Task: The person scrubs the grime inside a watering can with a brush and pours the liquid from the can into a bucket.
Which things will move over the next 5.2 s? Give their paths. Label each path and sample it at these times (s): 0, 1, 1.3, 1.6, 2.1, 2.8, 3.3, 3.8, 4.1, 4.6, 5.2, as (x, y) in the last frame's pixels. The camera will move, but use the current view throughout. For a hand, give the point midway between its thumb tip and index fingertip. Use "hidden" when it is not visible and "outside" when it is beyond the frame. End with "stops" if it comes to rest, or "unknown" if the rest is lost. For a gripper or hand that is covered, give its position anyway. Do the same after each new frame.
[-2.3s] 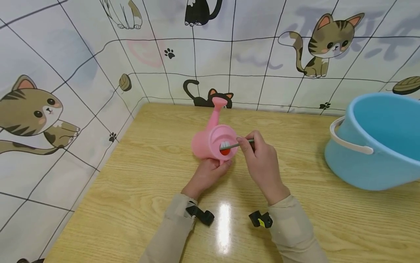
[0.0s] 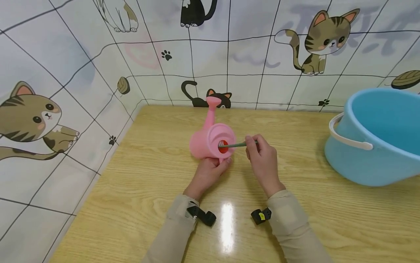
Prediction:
green toothbrush: (236, 145) (232, 158) (231, 159) (227, 161) (228, 159) (226, 160) (226, 161) (223, 162) (229, 160) (230, 156) (233, 151)
right hand: (250, 144) (238, 167) (239, 171) (234, 178) (231, 169) (233, 178) (229, 170) (232, 179) (240, 173) (238, 167) (249, 159)

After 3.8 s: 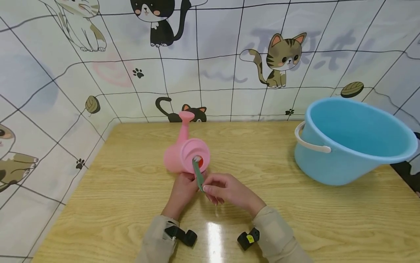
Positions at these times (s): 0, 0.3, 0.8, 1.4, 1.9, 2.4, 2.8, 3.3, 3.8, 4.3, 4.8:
green toothbrush: (198, 174) (204, 171) (205, 168) (208, 162) (207, 165) (204, 172) (209, 170) (202, 174) (201, 173) stops
right hand: (208, 191) (216, 184) (213, 178) (223, 169) (217, 173) (217, 183) (222, 176) (212, 186) (208, 181) (208, 181) (212, 183)

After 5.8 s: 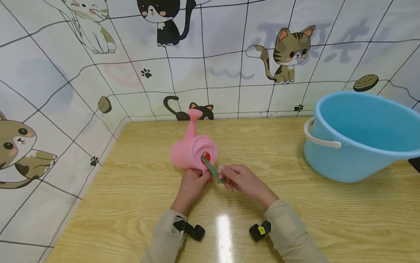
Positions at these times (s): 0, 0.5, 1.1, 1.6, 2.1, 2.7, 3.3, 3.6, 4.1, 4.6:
right hand: (223, 174) (222, 174) (222, 176) (222, 173) (219, 175) (214, 172) (223, 173) (221, 176) (223, 179) (219, 184)

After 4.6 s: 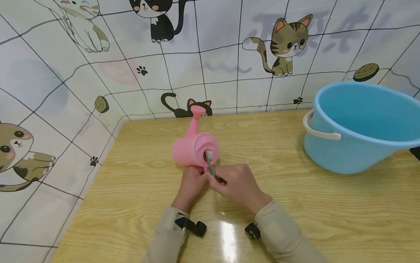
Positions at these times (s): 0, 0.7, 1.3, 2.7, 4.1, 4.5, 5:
green toothbrush: (211, 168) (218, 164) (209, 168) (215, 159) (207, 162) stops
right hand: (218, 180) (230, 175) (219, 178) (228, 165) (213, 176) (215, 178) (216, 178)

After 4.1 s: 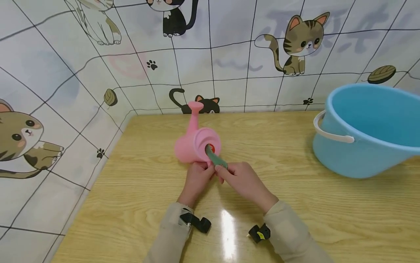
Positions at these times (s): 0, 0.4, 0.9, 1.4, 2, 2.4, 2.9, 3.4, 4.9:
right hand: (222, 174) (224, 176) (225, 176) (226, 177) (226, 176) (227, 175) (223, 179) (228, 174) (234, 171)

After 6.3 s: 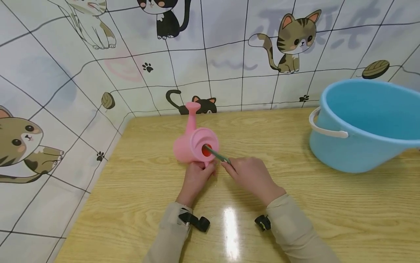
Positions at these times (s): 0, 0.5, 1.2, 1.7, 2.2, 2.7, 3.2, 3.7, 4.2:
right hand: (233, 169) (238, 163) (226, 174) (226, 174) (232, 170) (223, 175) (224, 176) (225, 176) (228, 171)

